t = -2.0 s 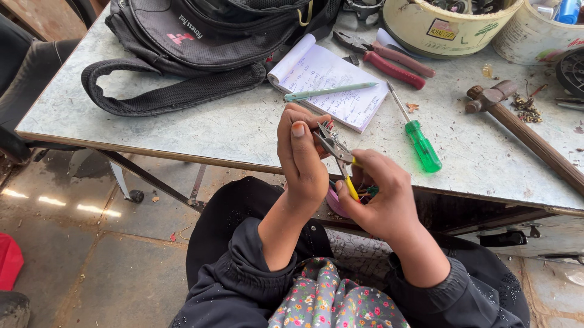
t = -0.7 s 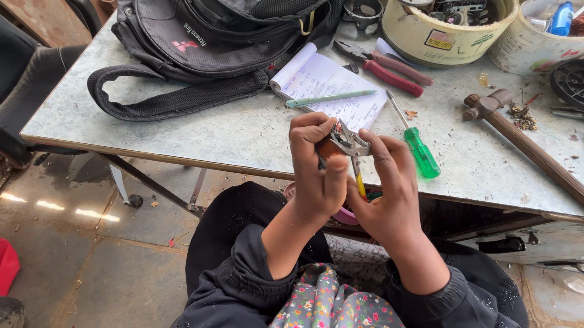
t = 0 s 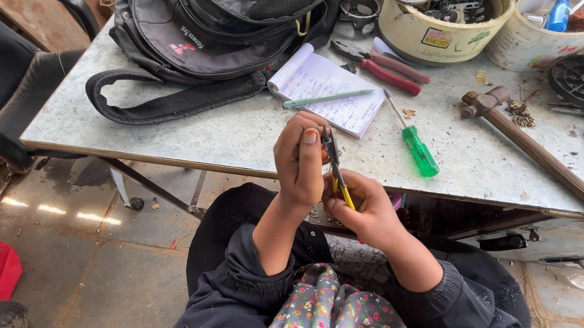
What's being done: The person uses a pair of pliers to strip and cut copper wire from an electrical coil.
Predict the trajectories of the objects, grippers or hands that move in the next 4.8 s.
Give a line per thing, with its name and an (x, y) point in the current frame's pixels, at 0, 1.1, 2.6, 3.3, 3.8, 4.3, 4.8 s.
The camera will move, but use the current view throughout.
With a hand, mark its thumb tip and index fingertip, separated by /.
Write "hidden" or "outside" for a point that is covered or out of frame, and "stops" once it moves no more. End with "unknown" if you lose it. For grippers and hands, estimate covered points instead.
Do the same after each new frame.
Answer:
cutting pliers with yellow and red handles: (337, 175) (344, 170) (353, 184) (354, 163) (355, 164) (337, 177) (342, 178)
copper wire coil: (324, 153) (312, 156) (329, 152) (315, 141) (314, 127) (312, 138) (313, 137)
left hand: (310, 131)/(319, 142) (274, 140)/(311, 140) (332, 121)/(338, 148) (308, 147)/(318, 129) (317, 137)/(311, 117) (291, 126)/(312, 128) (297, 112)/(319, 128)
right hand: (330, 203)/(320, 184) (331, 190)/(348, 150) (363, 199)/(358, 164) (339, 176)/(360, 142) (344, 173)/(360, 158) (329, 200)/(342, 189) (341, 216)/(336, 202)

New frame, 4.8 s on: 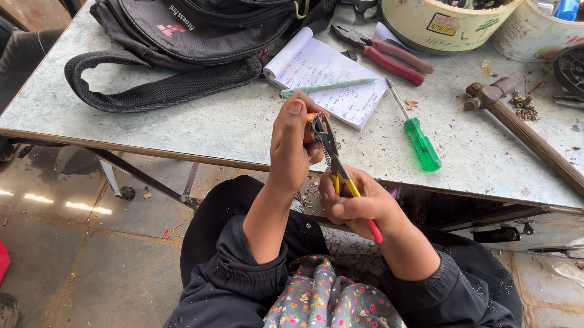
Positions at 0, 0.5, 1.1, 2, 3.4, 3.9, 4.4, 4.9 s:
cutting pliers with yellow and red handles: (340, 171) (342, 171) (330, 181) (352, 160) (352, 165) (350, 165) (348, 174) (403, 165)
copper wire coil: (311, 128) (314, 127) (298, 125) (320, 134) (319, 135) (319, 137) (333, 133) (316, 134)
left hand: (294, 101)/(317, 118) (304, 96)/(328, 124) (282, 99)/(311, 117) (323, 144)/(325, 123) (298, 145)/(325, 117) (316, 148)/(323, 126) (320, 126)/(329, 128) (300, 115)/(322, 122)
right hand: (339, 210)/(334, 196) (354, 210)/(336, 201) (322, 217)/(324, 184) (334, 181)/(355, 153) (334, 185)/(359, 153) (334, 180)/(357, 170) (335, 202)/(349, 196) (379, 206)/(374, 167)

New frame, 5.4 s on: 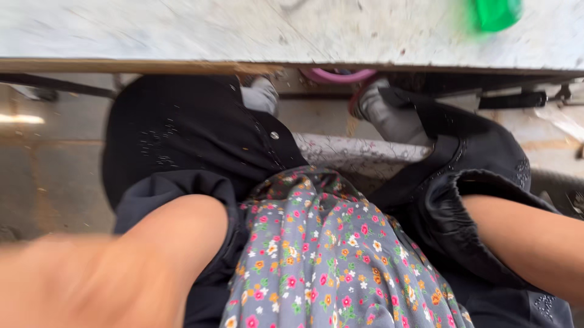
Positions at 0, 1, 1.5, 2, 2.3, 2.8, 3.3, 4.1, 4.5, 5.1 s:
cutting pliers with yellow and red handles: hidden hidden hidden hidden hidden (428, 112) (372, 83) (310, 76) (315, 80) (326, 93)
copper wire coil: hidden hidden hidden hidden hidden (340, 214) (234, 154) (183, 58) (188, 58) (227, 76)
left hand: (218, 152)/(216, 94) (318, 236)/(303, 134) (323, 253)/(305, 127) (346, 226)/(327, 85) (378, 239)/(360, 92) (488, 264)/(461, 61) (388, 161)/(342, 4) outside (37, 26)/outside (114, 72)/(221, 38)
right hand: (478, 126)/(545, 48) (445, 105)/(505, 34) (423, 100)/(480, 34) (414, 107)/(467, 41) (427, 130)/(490, 59) (366, 180)/(427, 65) (345, 137)/outside (306, 124)/(337, 23) (305, 118)/(337, 21) (317, 107)/(344, 53)

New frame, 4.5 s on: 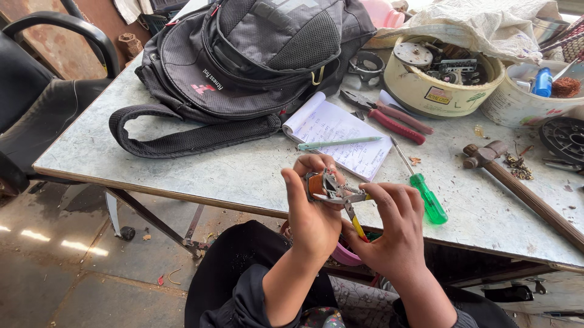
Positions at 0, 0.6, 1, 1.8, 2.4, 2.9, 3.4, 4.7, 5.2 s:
cutting pliers with yellow and red handles: (353, 204) (356, 213) (347, 218) (371, 212) (365, 214) (374, 203) (352, 222) (358, 233) (357, 230)
copper wire coil: (318, 185) (331, 192) (330, 192) (320, 196) (335, 202) (345, 201) (329, 208) (341, 199) (340, 197)
left hand: (284, 170)/(317, 169) (309, 184)/(328, 182) (312, 173)/(324, 181) (300, 161)/(324, 179) (330, 169)/(344, 191) (334, 170)/(347, 186) (313, 198)/(325, 193) (332, 193)/(343, 186) (328, 191)/(340, 185)
right hand: (345, 222)/(364, 184) (350, 220)/(366, 196) (338, 241)/(353, 238) (359, 227)/(380, 200) (364, 224)/(375, 199) (376, 202)/(382, 185) (343, 229)/(354, 218) (341, 247)/(349, 238) (345, 262)/(346, 246)

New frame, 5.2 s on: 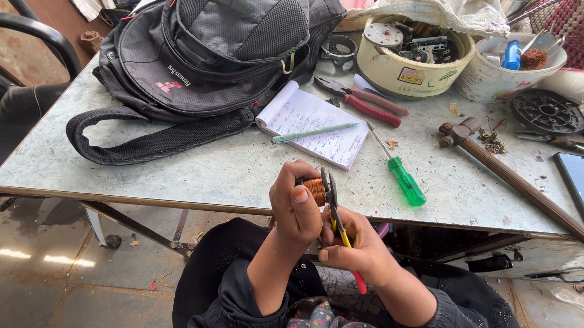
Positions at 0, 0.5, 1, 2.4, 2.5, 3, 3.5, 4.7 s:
cutting pliers with yellow and red handles: (337, 221) (338, 219) (340, 221) (339, 206) (344, 203) (337, 201) (325, 216) (319, 222)
copper wire coil: (314, 191) (316, 188) (323, 186) (319, 181) (319, 183) (315, 180) (297, 192) (272, 181)
left hand: (299, 186)/(314, 178) (304, 183)/(314, 175) (312, 177)/(321, 174) (299, 160)/(321, 156) (302, 157)/(327, 157) (298, 156)/(326, 180) (273, 181)/(306, 182) (242, 164)/(273, 166)
right hand: (326, 256)/(327, 239) (334, 259)/(334, 244) (327, 257)/(329, 246) (335, 217)/(353, 208) (348, 208)/(358, 196) (336, 207)/(346, 195) (318, 238)/(329, 229) (307, 250)/(319, 209)

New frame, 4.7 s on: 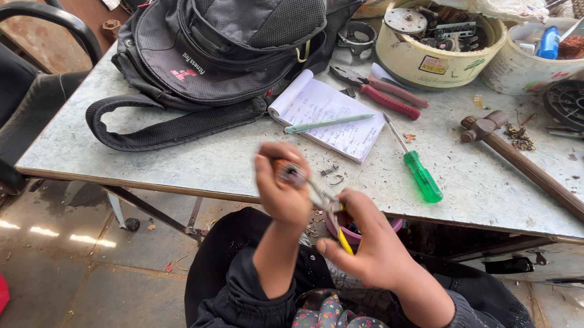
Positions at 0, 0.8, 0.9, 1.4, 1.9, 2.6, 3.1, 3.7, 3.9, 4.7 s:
cutting pliers with yellow and red handles: (335, 217) (332, 216) (334, 214) (335, 213) (356, 191) (371, 183) (365, 190) (367, 188) (364, 188) (354, 197)
copper wire coil: (288, 173) (283, 183) (285, 180) (284, 178) (311, 155) (335, 159) (337, 168) (330, 165) (329, 164) (329, 173)
left hand: (258, 155)/(290, 157) (253, 168)/(284, 166) (256, 167)/(285, 163) (254, 161)/(281, 159) (280, 139)/(310, 139) (306, 145)/(344, 149) (317, 153)/(339, 166) (304, 143)/(341, 156) (299, 145)/(341, 155) (309, 153)/(331, 171)
right hand: (322, 244)/(336, 203) (323, 234)/(340, 199) (326, 231)/(342, 197) (327, 231)/(342, 197) (348, 203)/(369, 180) (361, 195)/(385, 173) (354, 198)/(377, 184) (353, 204)/(372, 176) (354, 199)/(374, 171) (346, 206)/(368, 200)

